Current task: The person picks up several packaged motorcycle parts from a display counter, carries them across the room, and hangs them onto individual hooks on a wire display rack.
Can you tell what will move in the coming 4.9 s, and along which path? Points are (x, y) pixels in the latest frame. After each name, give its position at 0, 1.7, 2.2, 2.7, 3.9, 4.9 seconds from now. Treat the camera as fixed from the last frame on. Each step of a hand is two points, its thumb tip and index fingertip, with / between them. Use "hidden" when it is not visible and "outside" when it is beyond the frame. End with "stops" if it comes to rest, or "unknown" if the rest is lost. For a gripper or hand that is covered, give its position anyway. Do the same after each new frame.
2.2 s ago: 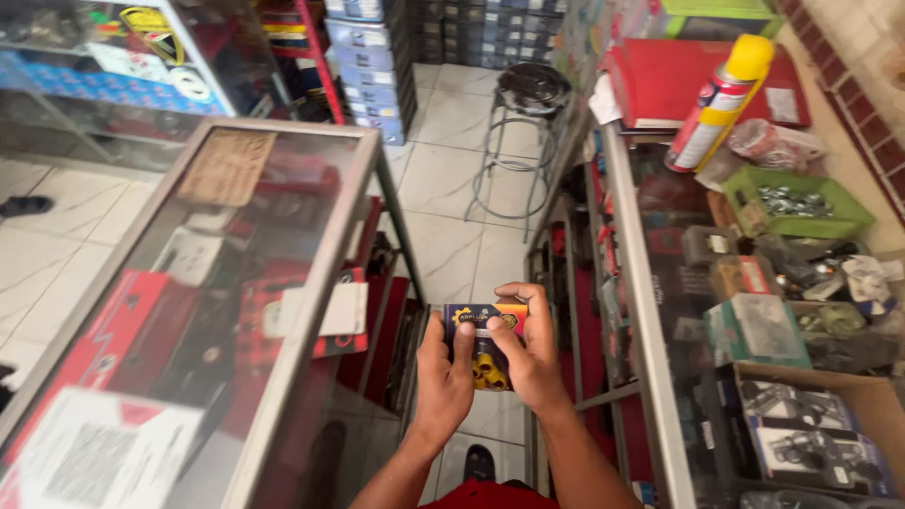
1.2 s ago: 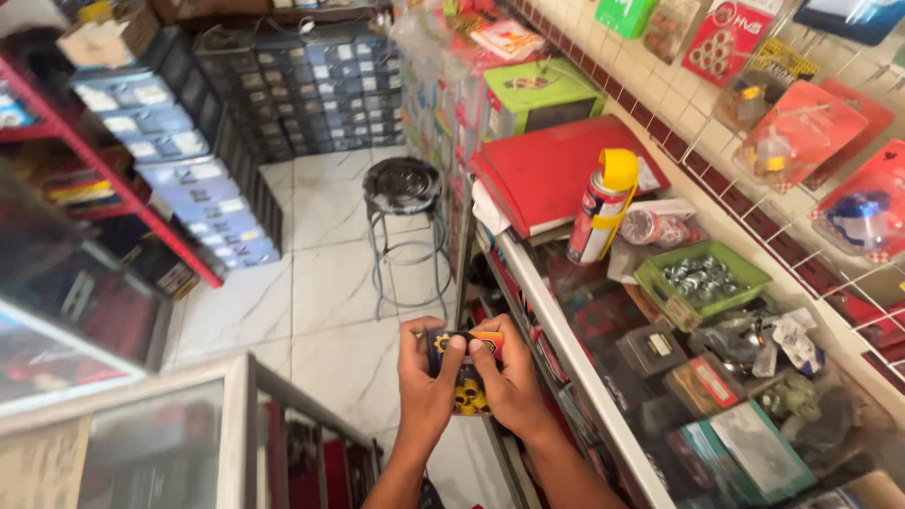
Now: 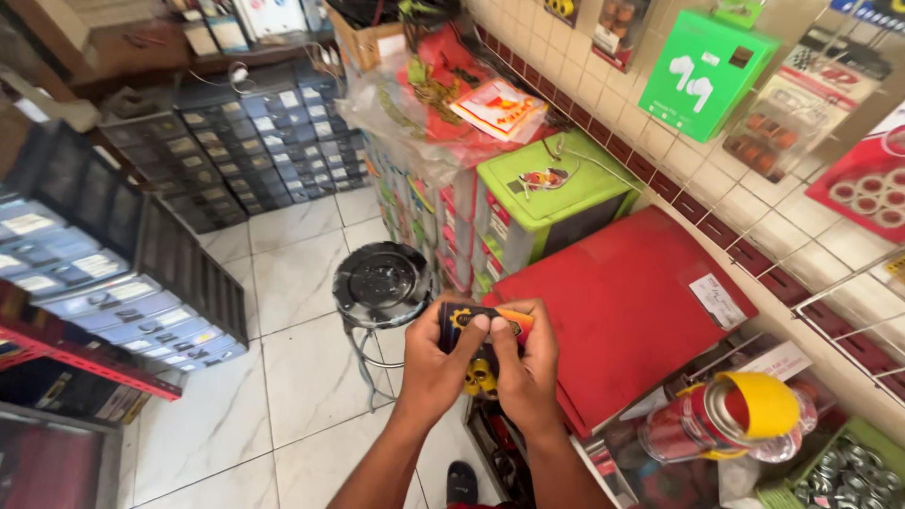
blister pack of yellow rollers: (484, 346) outside outside outside outside outside
left hand: (484, 319)/(480, 321) outside outside outside outside (599, 232)/(626, 206)

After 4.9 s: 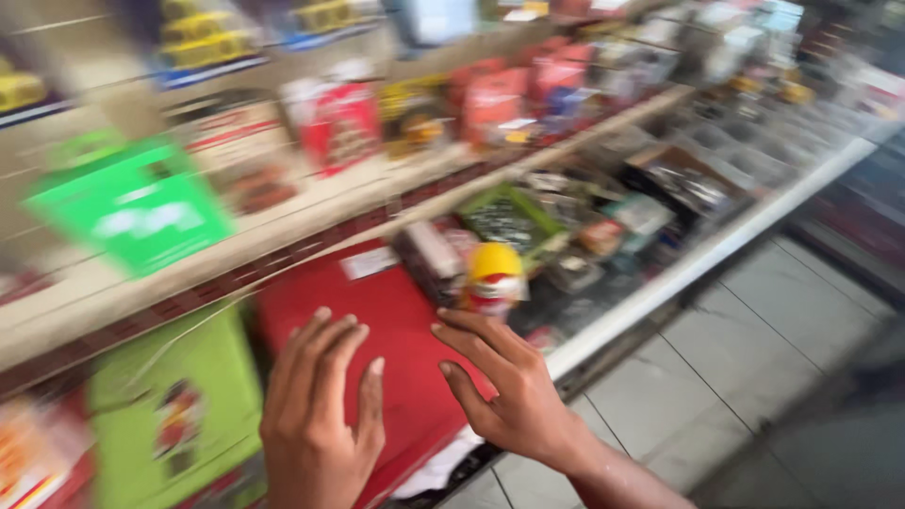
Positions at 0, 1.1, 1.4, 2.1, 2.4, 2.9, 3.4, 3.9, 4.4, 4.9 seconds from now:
left hand: (378, 362)/(362, 329) outside outside outside outside outside outside outside outside outside
right hand: (446, 369)/(438, 328) outside outside outside outside outside outside outside outside outside

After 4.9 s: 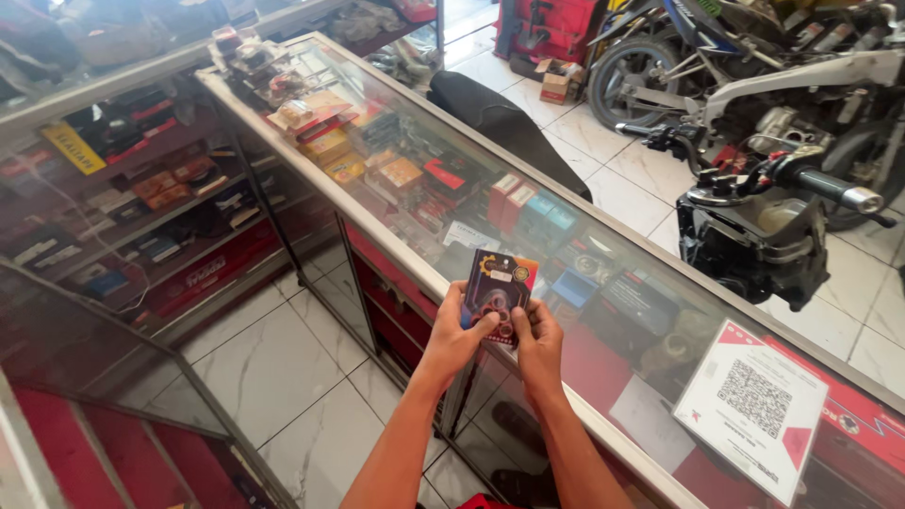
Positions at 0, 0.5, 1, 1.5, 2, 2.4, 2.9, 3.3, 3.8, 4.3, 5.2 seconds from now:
blister pack of red rollers: (498, 296) (447, 355) (419, 388) (367, 499) outside outside outside outside hidden hidden hidden
left hand: (492, 312)/(481, 287) (429, 314)/(433, 308) (396, 368)/(391, 354) (340, 499)/(340, 495) outside outside unknown
right hand: (514, 310)/(510, 302) (471, 338)/(461, 339) (439, 359)/(431, 365) (377, 463)/(372, 473) outside outside outside unknown

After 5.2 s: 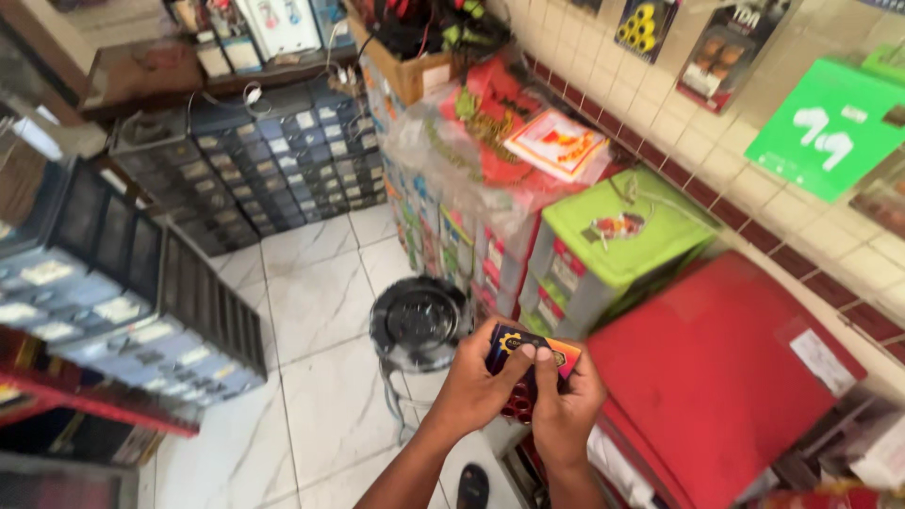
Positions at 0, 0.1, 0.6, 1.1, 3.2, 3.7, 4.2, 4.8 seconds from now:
blister pack of red rollers: (530, 368) (531, 335) (524, 270) (453, 197) outside outside outside outside
left hand: (531, 349)/(523, 346) (534, 316)/(526, 315) (526, 250)/(521, 255) (454, 173)/(452, 179) outside unknown
right hand: (544, 350)/(541, 349) (550, 320)/(546, 319) (539, 259)/(539, 259) (471, 196)/(476, 197) unknown

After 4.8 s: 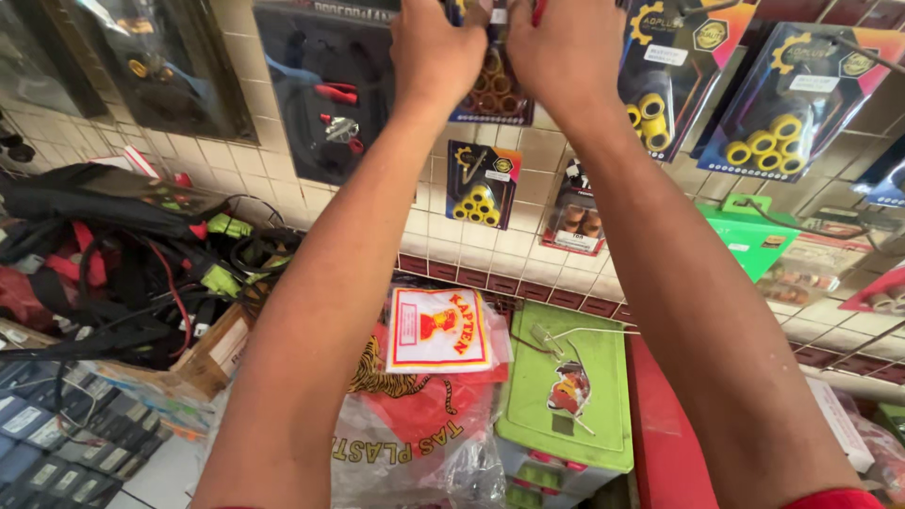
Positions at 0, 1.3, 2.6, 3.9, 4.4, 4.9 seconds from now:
blister pack of red rollers: (495, 59) (488, 77) hidden hidden hidden hidden
left hand: (484, 2)/outside (466, 107)/(428, 48) outside outside outside outside
right hand: (517, 2)/outside (513, 128)/(538, 59) outside outside outside unknown

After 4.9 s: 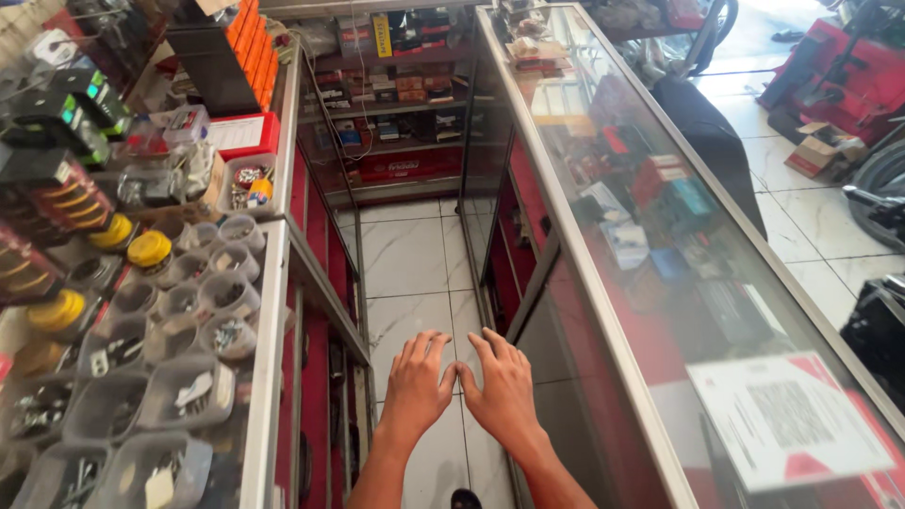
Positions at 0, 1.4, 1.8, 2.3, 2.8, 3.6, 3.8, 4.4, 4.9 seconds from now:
dark blister pack with red switch: hidden outside outside outside outside outside outside outside (478, 33)
left hand: (454, 367)/(446, 337) (422, 132)/(420, 119) (434, 69)/(433, 58) (455, 43)/(458, 31) outside outside outside outside (478, 26)/(480, 32)
right hand: (464, 367)/(474, 334) (435, 129)/(443, 116) (445, 62)/(453, 51) (459, 37)/(467, 28) outside outside outside outside (469, 22)/(495, 27)

